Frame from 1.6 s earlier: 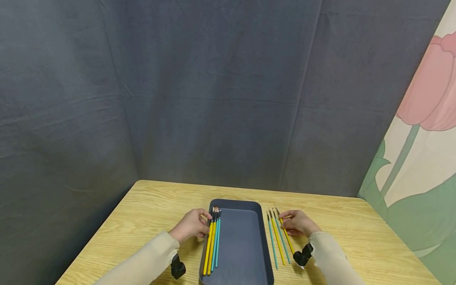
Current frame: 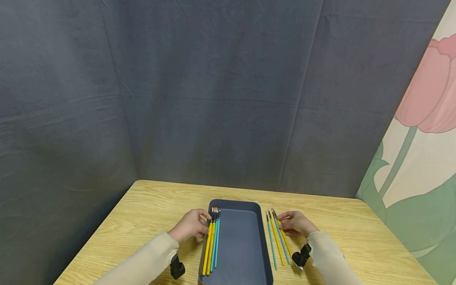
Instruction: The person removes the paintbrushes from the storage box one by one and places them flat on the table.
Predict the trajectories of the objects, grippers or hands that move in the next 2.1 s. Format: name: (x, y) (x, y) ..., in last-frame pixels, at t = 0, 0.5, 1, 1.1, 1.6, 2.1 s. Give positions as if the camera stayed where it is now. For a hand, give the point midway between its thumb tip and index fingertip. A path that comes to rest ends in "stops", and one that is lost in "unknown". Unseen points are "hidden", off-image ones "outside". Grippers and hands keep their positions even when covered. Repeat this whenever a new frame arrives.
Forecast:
right hand: (283, 224) (283, 224) (284, 216) (282, 213) (257, 205) (232, 212)

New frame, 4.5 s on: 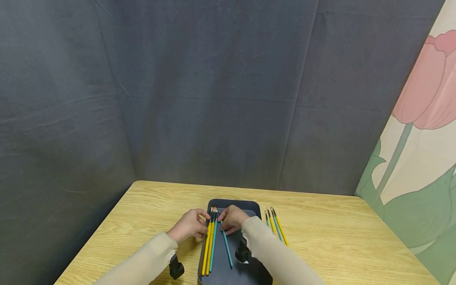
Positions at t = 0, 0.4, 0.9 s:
teal paintbrush: (226, 240) (229, 233) (239, 223)
right hand: (225, 226) (228, 219) (239, 208)

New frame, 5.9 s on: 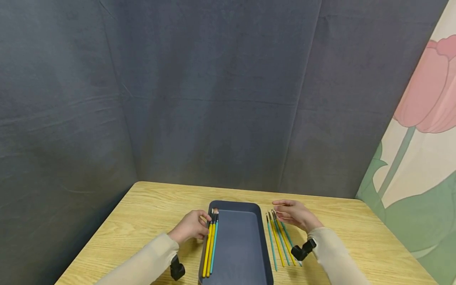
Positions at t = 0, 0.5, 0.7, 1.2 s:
right hand: (278, 207) (251, 205) (241, 207) (225, 222)

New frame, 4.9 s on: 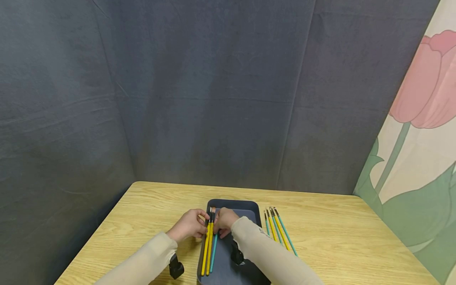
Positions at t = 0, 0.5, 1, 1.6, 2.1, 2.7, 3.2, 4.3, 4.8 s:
teal paintbrush: (215, 241) (217, 242) (220, 241) (240, 220) (277, 218) (291, 230) (291, 232) stops
right hand: (220, 229) (220, 230) (221, 228) (241, 205) (277, 204) (291, 217) (291, 222) stops

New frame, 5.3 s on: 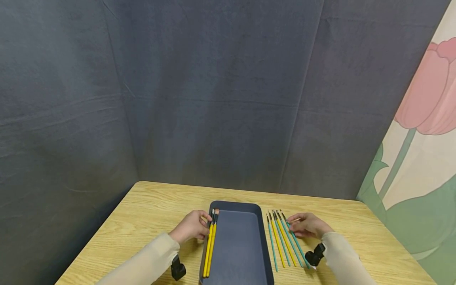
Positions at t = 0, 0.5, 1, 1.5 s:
right hand: (293, 224) (272, 212) (242, 211) (226, 223)

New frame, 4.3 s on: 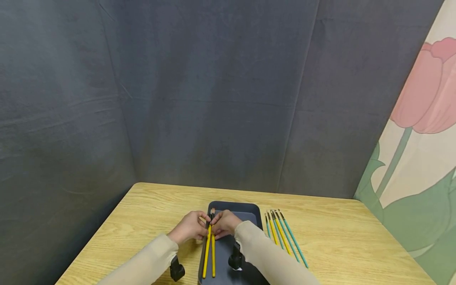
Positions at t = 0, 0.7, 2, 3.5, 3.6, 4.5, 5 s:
wide yellow paintbrush: (213, 243) (219, 238) (268, 222) (302, 237) (301, 237) stops
right hand: (216, 230) (222, 224) (270, 207) (302, 225) (302, 225) (298, 226) (296, 227)

